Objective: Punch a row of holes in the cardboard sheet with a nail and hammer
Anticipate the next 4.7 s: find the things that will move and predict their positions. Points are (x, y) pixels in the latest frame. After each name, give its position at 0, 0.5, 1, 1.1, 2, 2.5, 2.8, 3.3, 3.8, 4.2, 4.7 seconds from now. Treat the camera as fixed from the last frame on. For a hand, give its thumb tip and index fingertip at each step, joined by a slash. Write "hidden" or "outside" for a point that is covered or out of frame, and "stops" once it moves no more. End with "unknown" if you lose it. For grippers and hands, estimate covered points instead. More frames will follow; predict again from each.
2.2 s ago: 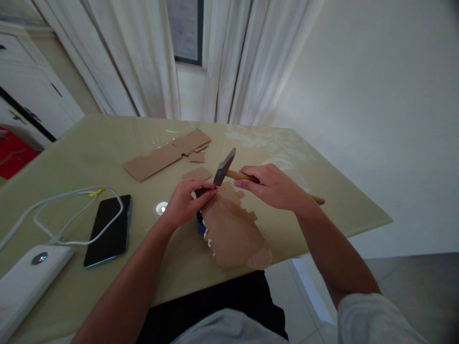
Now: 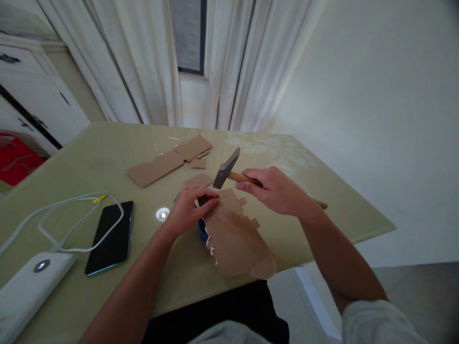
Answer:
wooden-handled hammer: (240, 178) (238, 181) (236, 187) (237, 186) (235, 190) (235, 190) (234, 193) (235, 191) (242, 177) (246, 178) (245, 182)
left hand: (217, 199)/(218, 199) (217, 200)/(218, 199) (217, 200)/(218, 200) (217, 200)/(218, 201) (223, 210)/(223, 195) (223, 210)/(223, 195) (222, 210)/(223, 197) (223, 210)/(223, 196) (223, 210)/(221, 191) (205, 190)/(202, 183) (176, 195)/(171, 199)
right hand: (235, 186)/(250, 193) (233, 188)/(248, 195) (234, 192)/(250, 198) (234, 192)/(249, 199) (235, 196)/(246, 202) (235, 195)/(244, 202) (235, 197)/(242, 203) (235, 197)/(242, 204) (240, 184)/(252, 192) (243, 180)/(246, 187) (242, 184)/(245, 189)

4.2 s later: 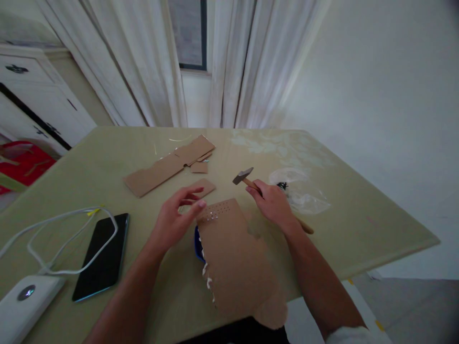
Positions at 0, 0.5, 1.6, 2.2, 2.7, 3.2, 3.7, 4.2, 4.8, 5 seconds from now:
wooden-handled hammer: (251, 184) (250, 188) (248, 189) (247, 189) (244, 190) (244, 192) (244, 191) (248, 194) (246, 197) (244, 196)
small metal nail: hidden hidden (179, 205) (213, 209) (219, 211) (219, 210) (221, 210) stops
left hand: (203, 202)/(201, 192) (175, 204)/(170, 208) (175, 206)/(173, 211) (209, 205)/(207, 204) (218, 211)/(218, 212) (217, 212)/(218, 211) (218, 213)/(221, 212) stops
right hand: (247, 187)/(252, 194) (247, 191)/(250, 196) (245, 192)/(249, 197) (243, 192)/(247, 197) (241, 194)/(246, 197) (241, 195)/(246, 198) (241, 194)/(246, 198) (245, 200)/(256, 209) (243, 203)/(257, 210) (241, 203)/(254, 208)

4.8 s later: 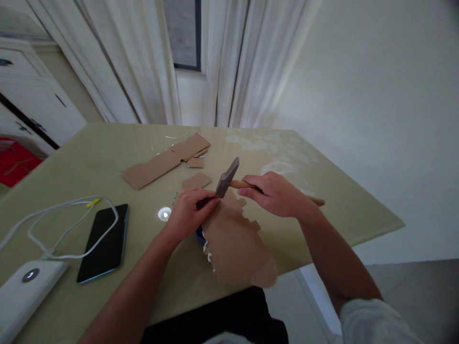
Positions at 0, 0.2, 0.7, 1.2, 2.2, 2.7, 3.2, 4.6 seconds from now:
left hand: (218, 198)/(220, 198) (218, 200)/(221, 199) (218, 199)/(222, 200) (218, 199)/(221, 201) (219, 199)/(222, 200) (219, 200)/(222, 201) (221, 206)/(222, 198) (223, 215)/(222, 194)

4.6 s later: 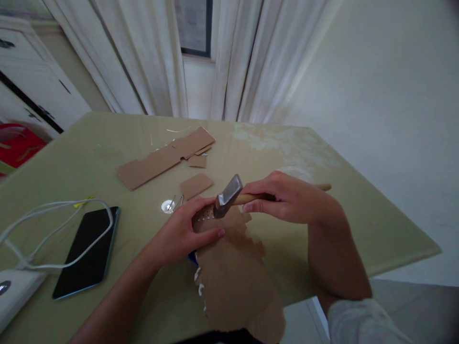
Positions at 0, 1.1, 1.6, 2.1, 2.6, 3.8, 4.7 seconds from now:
wooden-handled hammer: hidden (242, 190) (249, 183) (242, 188) stops
large perforated cardboard sheet: (233, 266) (233, 266) (233, 266) (233, 266) (233, 266) (228, 267) (225, 277)
small metal nail: hidden hidden hidden (174, 199) (170, 194) (205, 207) (212, 212)
left hand: (221, 229)/(223, 203) (222, 226)/(220, 201) (170, 193)/(169, 196) (168, 201)/(166, 206) (164, 197)/(166, 198) (204, 209)/(206, 213) (207, 209)/(203, 208)

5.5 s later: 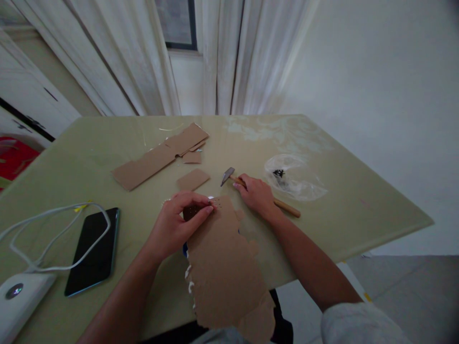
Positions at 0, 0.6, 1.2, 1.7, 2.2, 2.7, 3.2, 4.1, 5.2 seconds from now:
wooden-handled hammer: (238, 181) (238, 181) (238, 181) (238, 181) (243, 177) (244, 189) (240, 194) (241, 184) (238, 197)
left hand: (212, 207)/(211, 207) (212, 208)/(211, 207) (212, 208)/(211, 207) (212, 210)/(213, 209) (213, 210)/(215, 208) (213, 209)/(216, 208) (214, 209)/(217, 208) (215, 210)/(218, 209) (218, 220)/(220, 205)
right hand: (235, 184)/(239, 184) (235, 184)/(239, 184) (235, 185)/(239, 184) (235, 185)/(239, 184) (242, 181)/(245, 187) (240, 196)/(247, 203) (236, 200)/(255, 207) (236, 194)/(252, 203) (236, 204)/(252, 213)

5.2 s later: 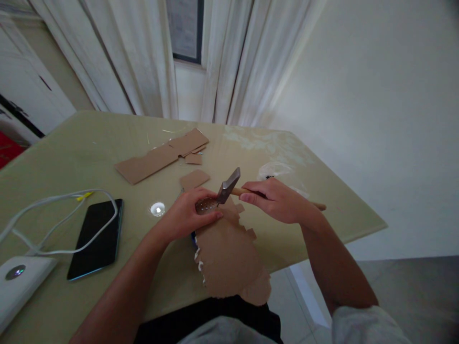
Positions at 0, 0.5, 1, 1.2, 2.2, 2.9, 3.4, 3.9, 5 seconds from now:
wooden-handled hammer: (241, 192) (235, 199) (243, 172) (238, 173) (237, 181) (237, 181) (236, 181) stops
small metal nail: hidden hidden hidden hidden (177, 195) (182, 178) (219, 199) stops
left hand: (220, 212)/(222, 201) (219, 213)/(220, 202) (218, 207)/(218, 195) (196, 185)/(196, 187) (172, 199)/(168, 202) (182, 183)/(178, 180) (216, 196)/(211, 196) (217, 202)/(217, 202) (218, 203)/(219, 202)
right hand: (239, 197)/(252, 206) (234, 202)/(245, 211) (239, 176)/(246, 187) (236, 175)/(238, 180) (236, 184)/(237, 185) (235, 184)/(237, 186) stops

